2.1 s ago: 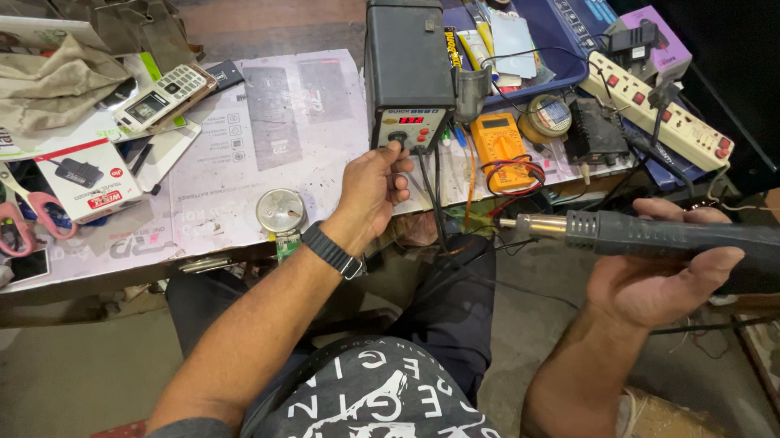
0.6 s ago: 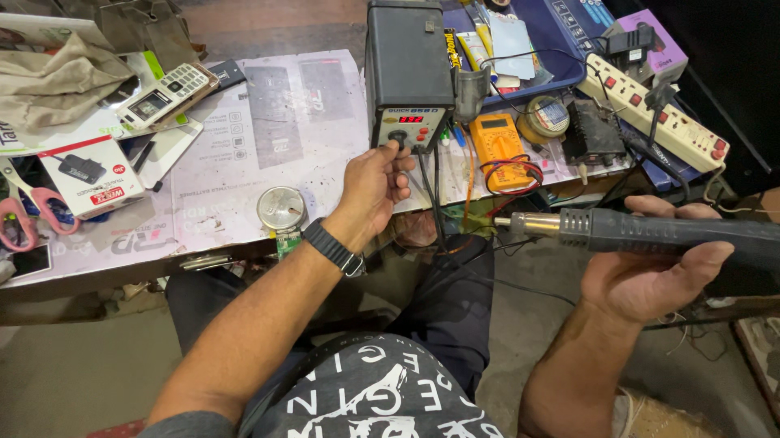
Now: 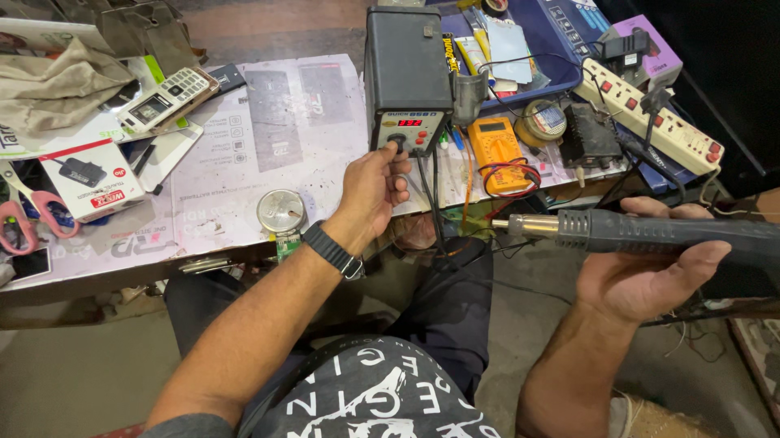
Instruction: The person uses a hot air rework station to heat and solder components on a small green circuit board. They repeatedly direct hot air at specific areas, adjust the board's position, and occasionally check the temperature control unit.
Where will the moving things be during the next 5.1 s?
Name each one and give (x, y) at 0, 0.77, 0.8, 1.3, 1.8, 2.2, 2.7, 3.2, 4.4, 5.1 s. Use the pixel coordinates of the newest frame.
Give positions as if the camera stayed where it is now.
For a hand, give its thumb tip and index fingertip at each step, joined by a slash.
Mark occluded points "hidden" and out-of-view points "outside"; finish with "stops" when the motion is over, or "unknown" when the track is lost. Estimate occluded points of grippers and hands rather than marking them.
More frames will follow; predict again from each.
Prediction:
black hot air gun: (650, 234) (654, 231) (654, 231) (655, 231) (657, 229) (657, 229) (656, 225) (558, 207) (356, 265) (335, 253)
left hand: (391, 145)/(403, 157) (393, 142)/(405, 152) (393, 142)/(405, 152) (391, 143)/(407, 153) (391, 143)/(407, 151) (391, 144)/(408, 151) (390, 140)/(410, 150) (312, 163)/(364, 171) (201, 215)/(189, 247) (198, 218)/(189, 252)
right hand: (712, 252)/(674, 225) (717, 252)/(679, 221) (717, 252)/(679, 221) (718, 251)/(680, 220) (722, 253)/(681, 222) (718, 250)/(680, 219) (723, 243)/(680, 213) (643, 218)/(597, 172) (356, 284)/(371, 216) (342, 266)/(339, 218)

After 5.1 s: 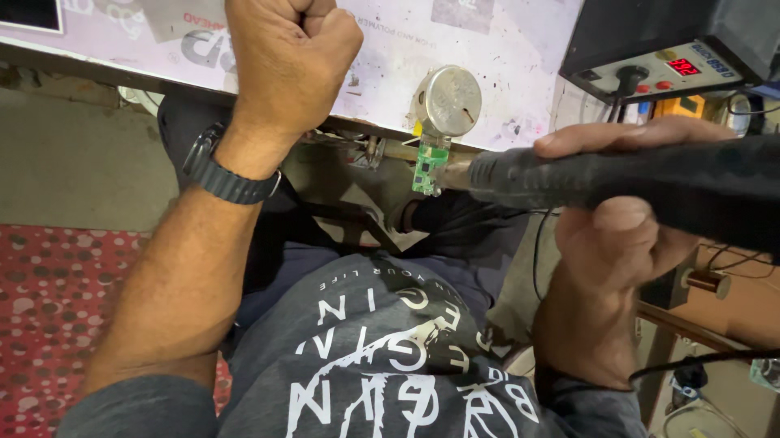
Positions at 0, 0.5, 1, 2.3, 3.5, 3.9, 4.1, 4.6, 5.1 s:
black hot air gun: (615, 183) (607, 198) (619, 197) (634, 173) (656, 170) (654, 173) (650, 172) (670, 168) (659, 185)
left hand: (335, 18)/(306, 61) (336, 22)/(309, 63) (332, 14)/(304, 55) (330, 15)/(307, 52) (328, 28)/(296, 57) (328, 28)/(297, 54) stops
right hand: (636, 206)/(657, 143) (615, 225)/(640, 160) (632, 231)/(647, 170) (653, 203)/(672, 149) (643, 191)/(683, 140) (654, 200)/(708, 145) (653, 198)/(700, 143) (686, 198)/(739, 135) (698, 208)/(722, 143)

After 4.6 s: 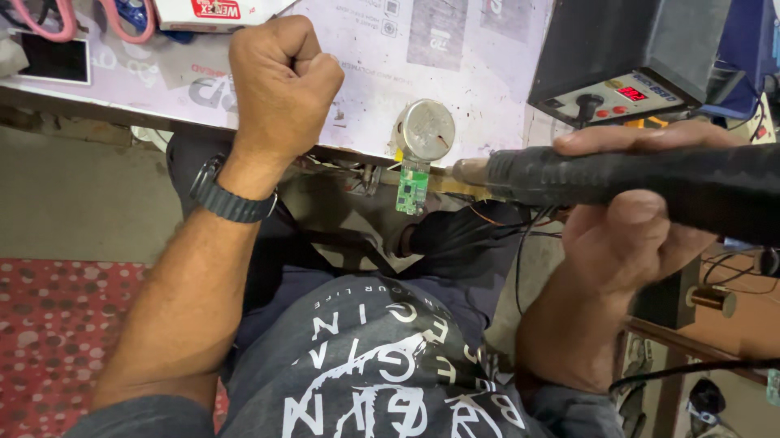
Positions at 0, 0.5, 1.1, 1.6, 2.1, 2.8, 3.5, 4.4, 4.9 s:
black hot air gun: (628, 179) (620, 194) (595, 204) (613, 195) (609, 200) (610, 197) (618, 177) (633, 166) (675, 143)
left hand: (321, 59)/(292, 81) (322, 58)/(292, 81) (324, 58)/(298, 86) (326, 51)/(300, 79) (325, 52)/(300, 78) (320, 53)/(299, 80) (321, 53)/(295, 82) (326, 54)/(297, 79) (378, 72)/(438, 83)
right hand: (643, 205)/(683, 148) (653, 214)/(671, 155) (607, 224)/(628, 178) (643, 214)/(660, 158) (622, 214)/(639, 161) (624, 206)/(647, 155) (647, 188)/(650, 146) (656, 172)/(649, 139) outside/(757, 116)

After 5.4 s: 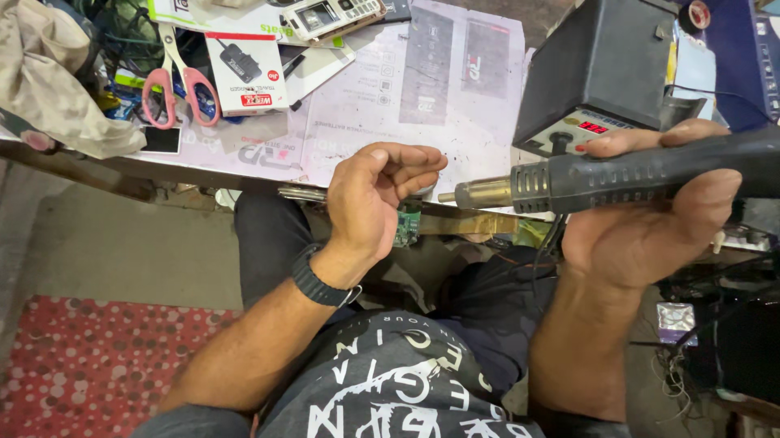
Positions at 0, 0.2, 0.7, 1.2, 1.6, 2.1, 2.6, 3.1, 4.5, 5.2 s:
black hot air gun: (622, 178) (623, 175) (581, 206) (553, 206) (565, 229) (554, 211) (584, 187) (597, 185) (688, 332) (694, 341)
left hand: (376, 152)/(419, 156) (375, 152)/(417, 158) (322, 129)/(359, 130) (310, 123)/(343, 122) (308, 122)/(343, 123) (310, 122)/(344, 124) (314, 122)/(346, 126) (312, 122)/(346, 127) (552, 163)/(540, 175) (550, 166)/(537, 178)
right hand: (731, 187)/(671, 155) (730, 186)/(667, 157) (587, 219)/(578, 190) (540, 217)/(538, 186) (558, 240)/(568, 206) (536, 222)/(548, 190) (576, 196)/(572, 171) (586, 192)/(582, 169) (691, 342)/(673, 303) (723, 361)/(693, 320)

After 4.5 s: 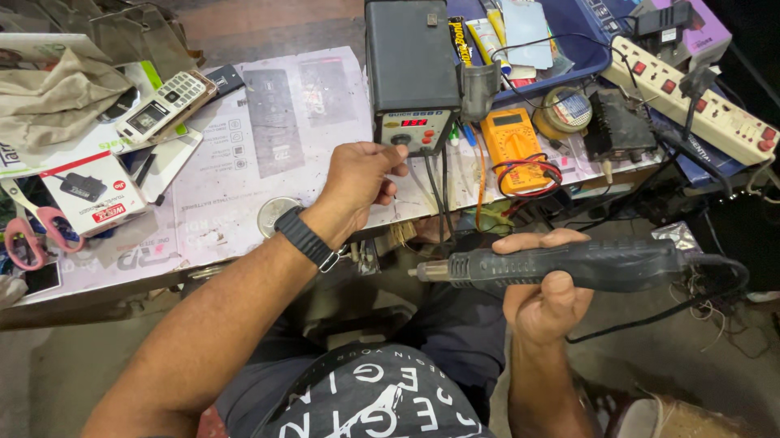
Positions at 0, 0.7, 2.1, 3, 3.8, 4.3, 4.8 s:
black hot air gun: (561, 265) (582, 270) (585, 271) (598, 247) (483, 185) (514, 232) (474, 227)
left hand: (403, 147)/(402, 161) (404, 149)/(402, 164) (403, 151)/(407, 164) (345, 140)/(410, 159) (206, 170)/(300, 154) (168, 226)/(236, 202) (234, 225)/(316, 203)
right hand: (557, 277)/(548, 240) (607, 282)/(580, 247) (623, 282)/(587, 254) (640, 264)/(602, 227) (537, 186)/(501, 152) (610, 248)/(557, 202) (536, 236)/(496, 191)

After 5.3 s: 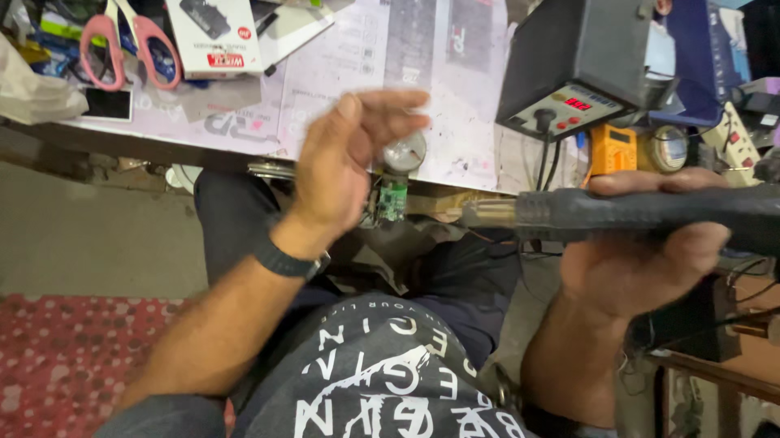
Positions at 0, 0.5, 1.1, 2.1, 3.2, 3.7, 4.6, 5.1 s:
black hot air gun: (622, 214) (546, 221) (538, 209) (527, 197) (535, 172) (541, 168) (552, 177) (544, 187)
left hand: (343, 101)/(403, 105) (325, 106)/(299, 125) (340, 101)/(316, 128) (343, 96)/(316, 124) stops
right hand: (711, 227)/(663, 189) (538, 237)/(562, 188) (546, 214)/(551, 174) (538, 207)/(552, 167) (537, 182)/(550, 149) (535, 174)/(555, 135) (529, 184)/(546, 150) (516, 202)/(562, 175)

